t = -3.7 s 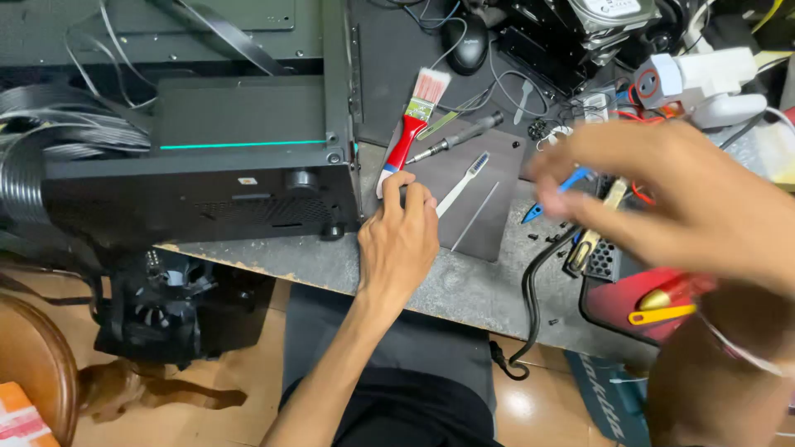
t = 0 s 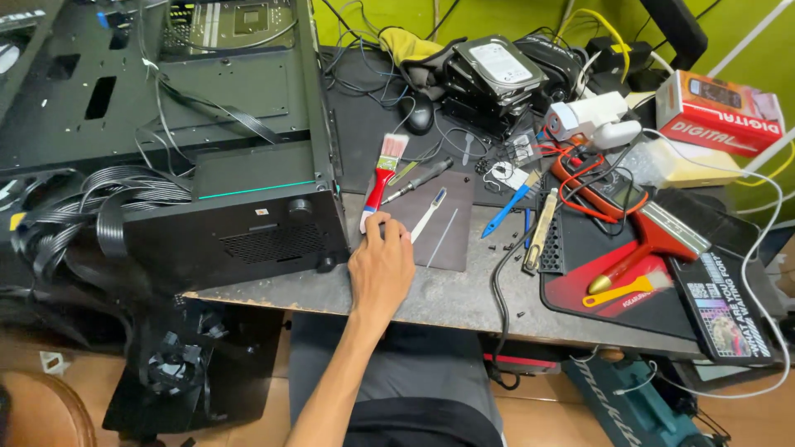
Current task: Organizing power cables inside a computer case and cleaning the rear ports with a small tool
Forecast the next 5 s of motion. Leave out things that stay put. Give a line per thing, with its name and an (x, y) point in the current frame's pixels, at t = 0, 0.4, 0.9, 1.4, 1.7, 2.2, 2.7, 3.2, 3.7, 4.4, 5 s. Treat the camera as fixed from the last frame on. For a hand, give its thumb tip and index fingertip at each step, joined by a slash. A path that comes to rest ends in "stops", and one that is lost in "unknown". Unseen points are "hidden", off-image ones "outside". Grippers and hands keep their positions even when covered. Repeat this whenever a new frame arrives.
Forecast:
bundle of black flat power cables: (93, 209) (93, 209) (93, 209) (93, 209) (93, 209) (113, 209) (107, 182) (100, 242) (96, 237) (82, 212) (71, 226)

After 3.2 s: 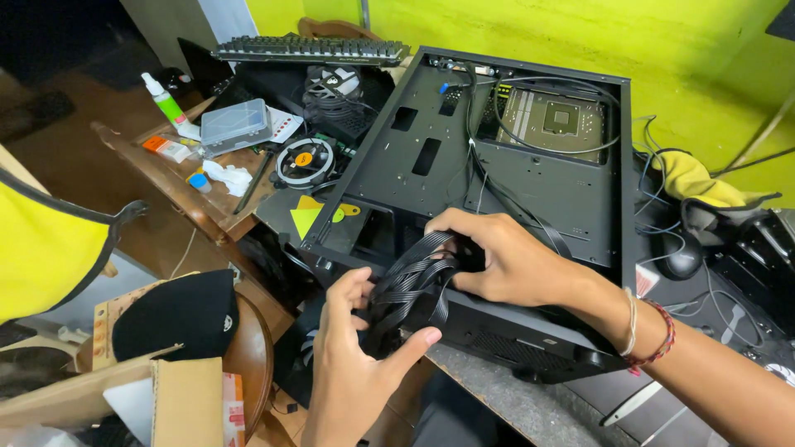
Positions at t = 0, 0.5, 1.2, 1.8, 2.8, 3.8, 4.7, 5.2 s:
bundle of black flat power cables: (407, 286) (412, 285) (412, 260) (410, 274) (413, 279) (443, 278) (409, 287) (392, 289)
left hand: (432, 333)/(369, 276) (412, 303)/(390, 304) (388, 261)/(395, 219) (464, 345)/(430, 318) (454, 324)/(443, 316) (425, 279)/(443, 269) (390, 346)/(381, 337) (378, 346)/(359, 319)
right hand: (454, 275)/(426, 244) (463, 273)/(435, 228) (470, 283)/(458, 235) (466, 274)/(459, 279) (467, 280)/(467, 276) (484, 240)/(454, 228) (476, 257)/(446, 257) (475, 259)/(448, 259)

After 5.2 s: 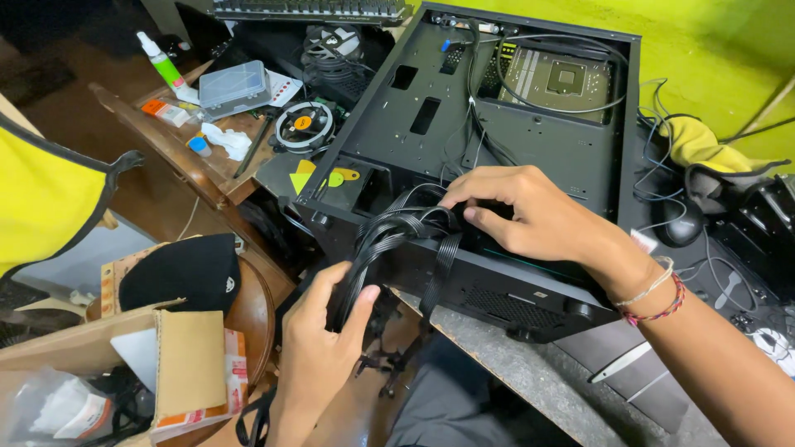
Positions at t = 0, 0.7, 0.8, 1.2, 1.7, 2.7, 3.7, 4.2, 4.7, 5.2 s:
bundle of black flat power cables: (388, 242) (416, 270) (430, 277) (447, 280) (418, 277) (413, 275) (462, 282) (454, 270) (487, 275) (461, 264)
left hand: (372, 293)/(354, 268) (401, 308)/(382, 316) (433, 337)/(408, 330) (466, 341)/(450, 344) (400, 314)/(380, 351) (400, 328)/(393, 346) (363, 250)/(365, 232) (433, 235)/(433, 236) (496, 303)/(487, 228) (507, 415)/(483, 367)
right hand: (469, 209)/(442, 210) (469, 209)/(444, 210) (470, 208)/(446, 209) (474, 229)/(446, 228) (472, 256)/(446, 250) (459, 247)/(434, 245) (465, 277)/(460, 269) (484, 214)/(465, 187) (492, 197)/(467, 203) (483, 201)/(462, 201)

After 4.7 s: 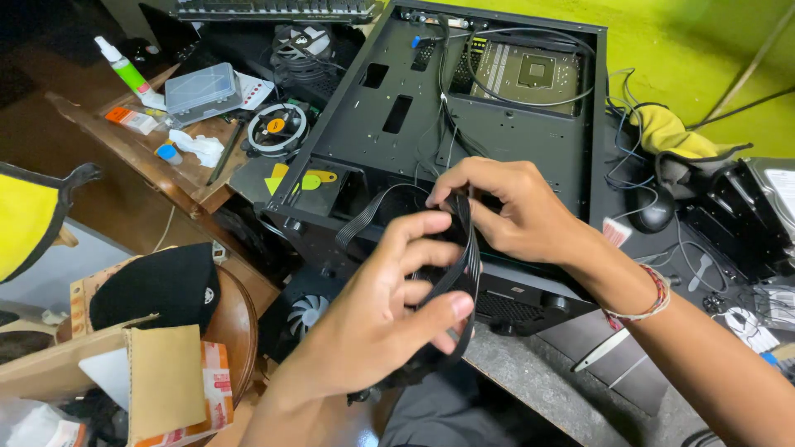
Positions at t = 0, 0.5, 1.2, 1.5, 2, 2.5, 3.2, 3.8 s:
bundle of black flat power cables: (453, 279) (405, 317) stops
single black ribbon power cable: (360, 223) (360, 223) (358, 238) (451, 260) (378, 234) (383, 187) (401, 217) (315, 358)
left hand: (466, 306)/(456, 229) (488, 414)/(464, 367) (377, 247)/(347, 228) (457, 340)/(457, 284) (363, 285)/(374, 255) (361, 219)/(372, 186) (395, 232)/(392, 225) (463, 224)/(468, 247)
right hand: (462, 196)/(437, 204) (454, 201)/(433, 202) (448, 199)/(418, 185) (444, 211)/(429, 207) (459, 201)/(426, 194) (446, 215)/(460, 211) (454, 215)/(464, 216) (509, 228)/(500, 220)

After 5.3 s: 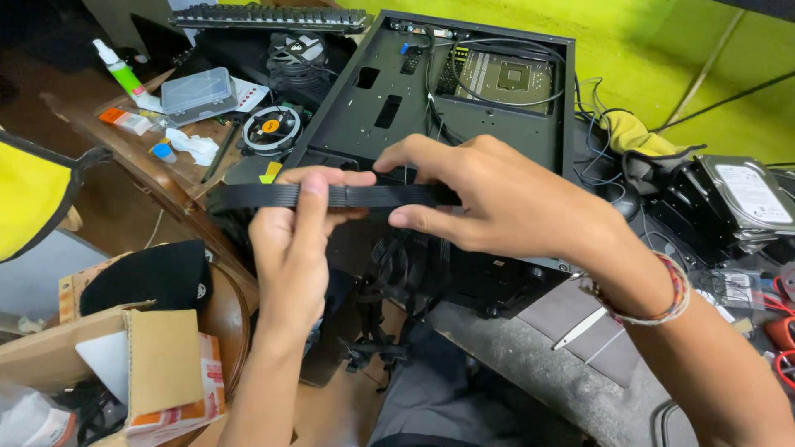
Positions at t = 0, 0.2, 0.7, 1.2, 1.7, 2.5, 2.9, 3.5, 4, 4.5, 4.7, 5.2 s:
single black ribbon power cable: (354, 196) (360, 172) (346, 255) (386, 304) (437, 285) (427, 198) (426, 157) (411, 154) (401, 163) (411, 124) (416, 120) (421, 152)
left hand: (314, 181)/(338, 175) (263, 152)/(281, 156) (327, 147)/(345, 150) (348, 183)/(342, 216) (353, 185)/(339, 211) (367, 210)/(377, 214) (377, 198)/(377, 182) (380, 186)/(371, 176) (386, 189)/(386, 174) (370, 182)/(393, 165) (361, 170)/(398, 159) (389, 191)/(397, 187)
right hand: (396, 221)/(382, 172) (447, 202)/(446, 167) (447, 227)/(433, 203) (434, 194)/(431, 203) (456, 178)/(435, 201) (475, 150)/(437, 194) (492, 142)/(432, 191) (489, 145)/(434, 189) (470, 157)/(439, 193) (472, 147)/(440, 188) stops

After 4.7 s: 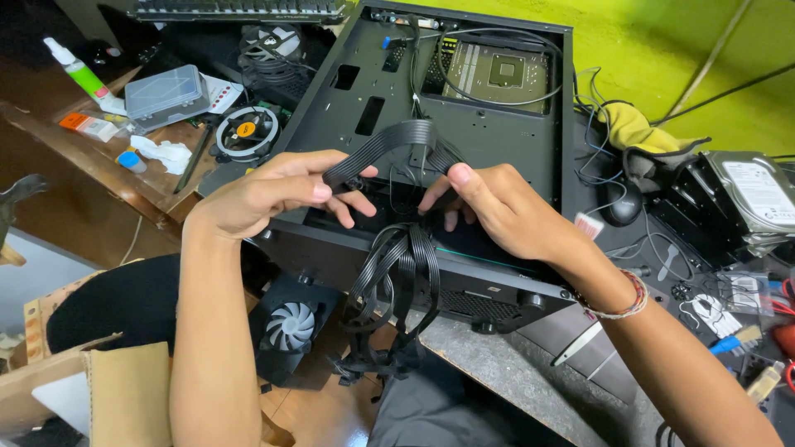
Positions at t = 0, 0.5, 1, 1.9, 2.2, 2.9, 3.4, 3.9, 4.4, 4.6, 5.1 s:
single black ribbon power cable: (391, 137) (400, 170) (400, 176) (401, 179) (400, 183) (404, 171) (402, 171) (393, 193) stops
left hand: (328, 198)/(373, 179) (366, 213)/(375, 206) (366, 220)/(372, 203) (367, 192)/(370, 212) (364, 184)/(368, 220) (370, 171)/(371, 217) (368, 165)/(373, 208) (356, 193)/(364, 218) (375, 201)/(366, 227) (371, 199)/(370, 224) (361, 197)/(358, 215)
right hand: (455, 168)/(421, 209) (451, 172)/(422, 210) (454, 176)/(426, 212) (451, 177)/(425, 212) (451, 178)/(425, 212) (453, 175)/(426, 213) (452, 175)/(426, 213) (443, 181)/(423, 214) stops

